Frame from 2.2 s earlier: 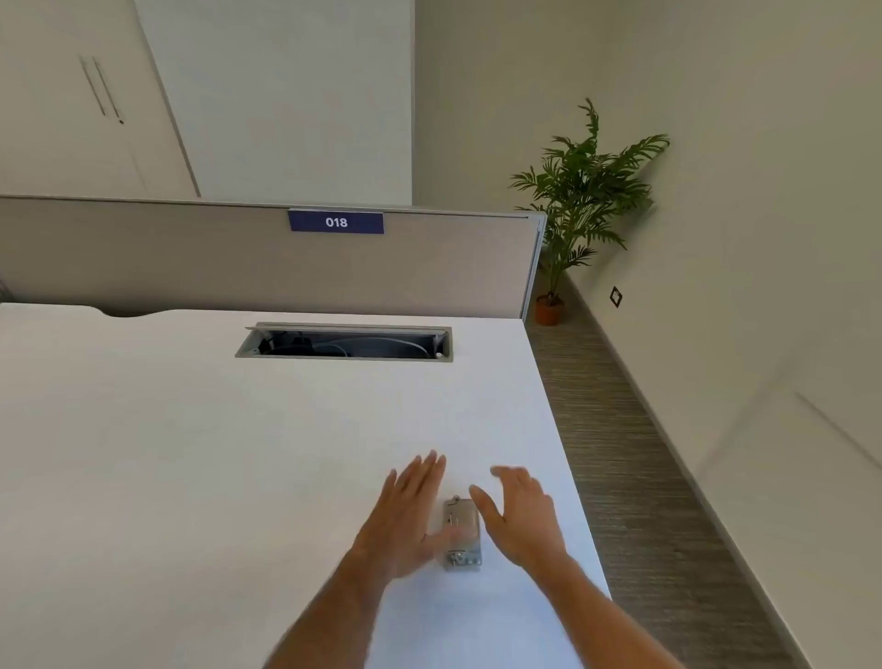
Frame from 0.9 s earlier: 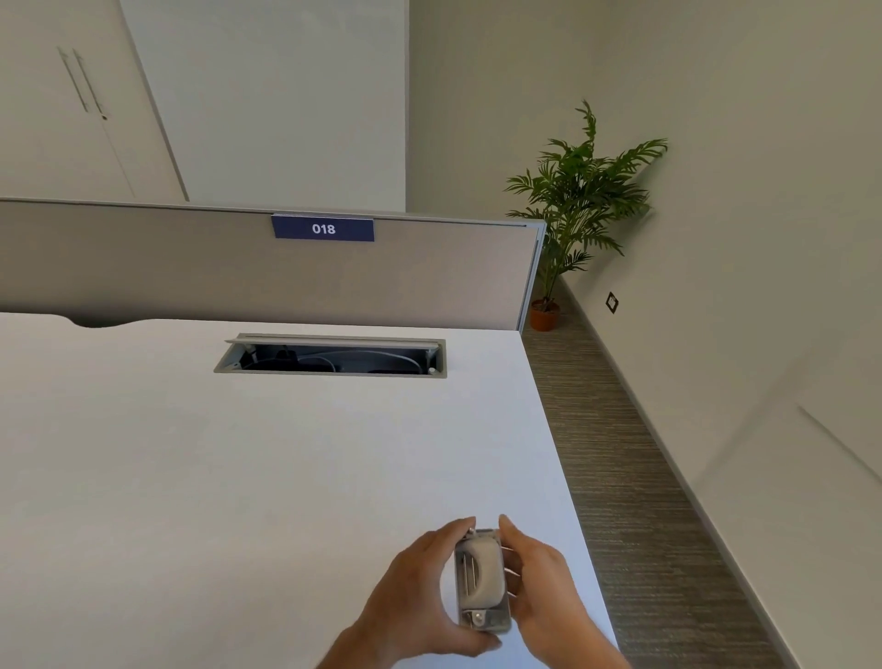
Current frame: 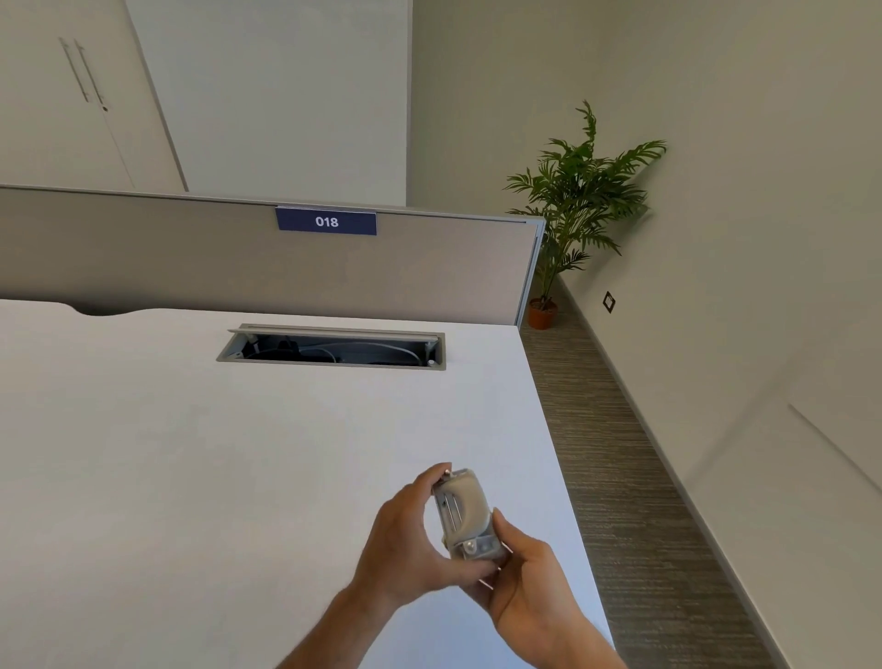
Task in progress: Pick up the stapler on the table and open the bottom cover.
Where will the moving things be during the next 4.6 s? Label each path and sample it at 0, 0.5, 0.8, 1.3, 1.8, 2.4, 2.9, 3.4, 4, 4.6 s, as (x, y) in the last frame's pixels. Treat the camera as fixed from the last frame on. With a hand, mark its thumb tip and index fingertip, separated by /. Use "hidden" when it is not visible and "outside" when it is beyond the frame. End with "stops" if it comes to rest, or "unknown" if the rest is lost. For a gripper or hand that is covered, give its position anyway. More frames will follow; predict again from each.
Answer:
small grey stapler: (467, 516) (471, 519) (469, 523) (467, 529) (478, 549) (484, 551) (486, 546) (506, 505) (508, 499) (499, 508)
left hand: (498, 572)/(453, 466) (503, 575)/(454, 468) (502, 582)/(455, 471) (496, 583)/(449, 477) (511, 607)/(467, 492) (450, 501)/(477, 514) (452, 497)/(478, 509) (479, 525)/(499, 549) (474, 526)/(501, 536) (524, 560)/(497, 447)
right hand: (491, 517)/(462, 522) (505, 526)/(466, 529) (502, 529)/(461, 533) (499, 539)/(460, 540) (470, 533)/(473, 537) (478, 540)/(486, 537) (483, 528)/(485, 525) (509, 480)/(501, 478) (511, 472)/(503, 468) (499, 484)/(489, 482)

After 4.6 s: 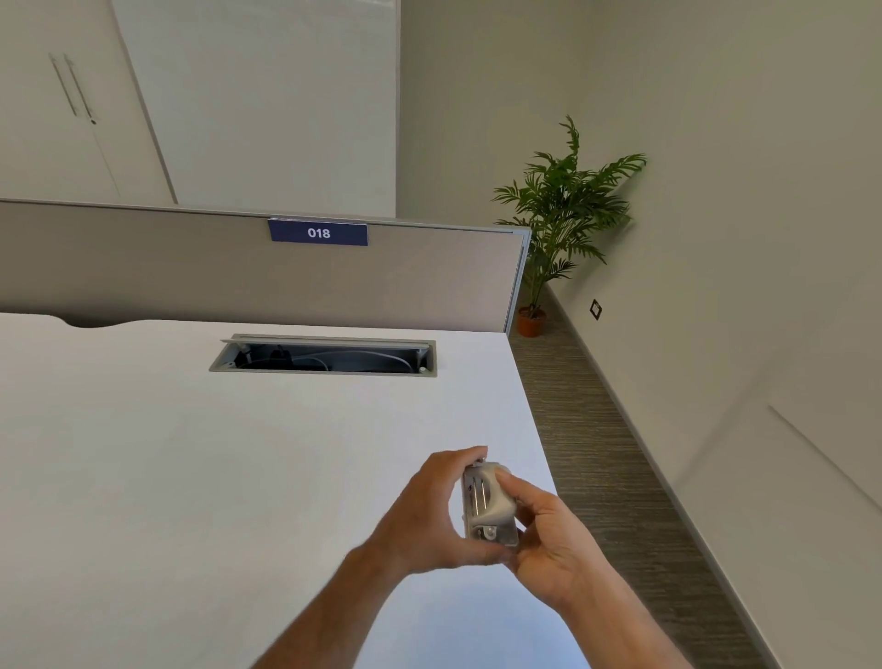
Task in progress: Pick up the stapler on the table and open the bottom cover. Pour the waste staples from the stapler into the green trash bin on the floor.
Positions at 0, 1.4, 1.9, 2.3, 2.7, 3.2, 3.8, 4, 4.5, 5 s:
small grey stapler: (489, 505) (494, 512) (455, 556) (441, 573) stops
translucent plastic stapler cover: hidden hidden (554, 564) (563, 580) (563, 585) (642, 633) outside outside outside outside
left hand: (513, 553)/(487, 446) (520, 557)/(491, 456) (479, 609)/(455, 509) (463, 626)/(442, 530) (464, 641)/(436, 523) (541, 574)/(512, 498) outside/(696, 566) outside/(739, 593) outside/(707, 627) outside/(611, 666)
right hand: (489, 481)/(479, 480) (511, 483)/(466, 490) (564, 528)/(529, 518) (574, 543)/(538, 532) (574, 549)/(531, 541) (664, 611)/(613, 586) outside outside outside outside

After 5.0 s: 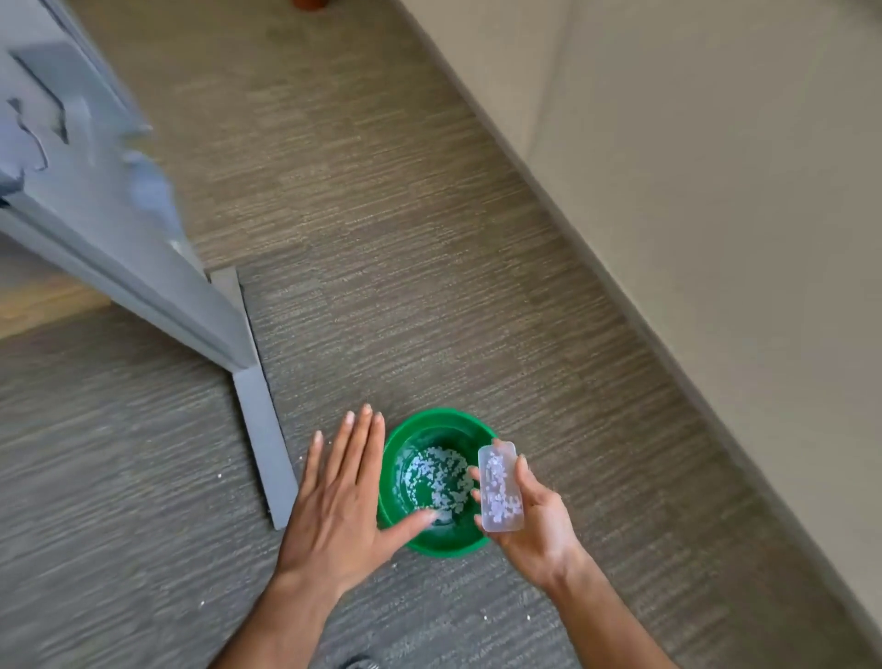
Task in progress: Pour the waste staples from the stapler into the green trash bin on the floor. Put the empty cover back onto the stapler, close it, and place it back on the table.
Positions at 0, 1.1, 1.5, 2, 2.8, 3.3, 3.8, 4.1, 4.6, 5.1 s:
translucent plastic stapler cover: (500, 487) (472, 474) (597, 352) hidden hidden hidden hidden hidden hidden hidden
left hand: (435, 515)/(376, 420) (439, 509)/(381, 418) (553, 361)/(399, 180) unknown
right hand: (518, 457)/(489, 450) (449, 468)/(481, 428) (657, 295)/(589, 267) unknown

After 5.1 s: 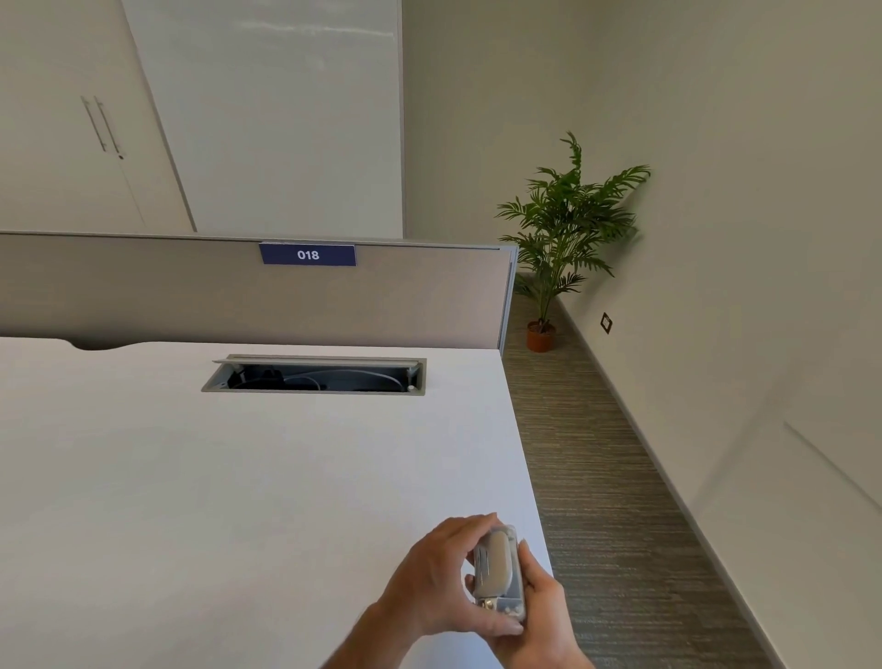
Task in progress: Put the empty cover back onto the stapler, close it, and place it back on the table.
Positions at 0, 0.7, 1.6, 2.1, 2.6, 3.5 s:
small grey stapler: (498, 571) (502, 576) (496, 578) (493, 573) (490, 581) (467, 595)
left hand: (525, 626)/(506, 518) (530, 631)/(504, 516) (510, 588)/(475, 508) (481, 581)/(486, 561) (476, 587)/(484, 564) (441, 579)/(446, 556)
right hand: (513, 536)/(476, 534) (519, 546)/(481, 543) (516, 615)/(480, 579) (513, 615)/(482, 582) (509, 603)/(490, 562) (473, 598)/(474, 604)

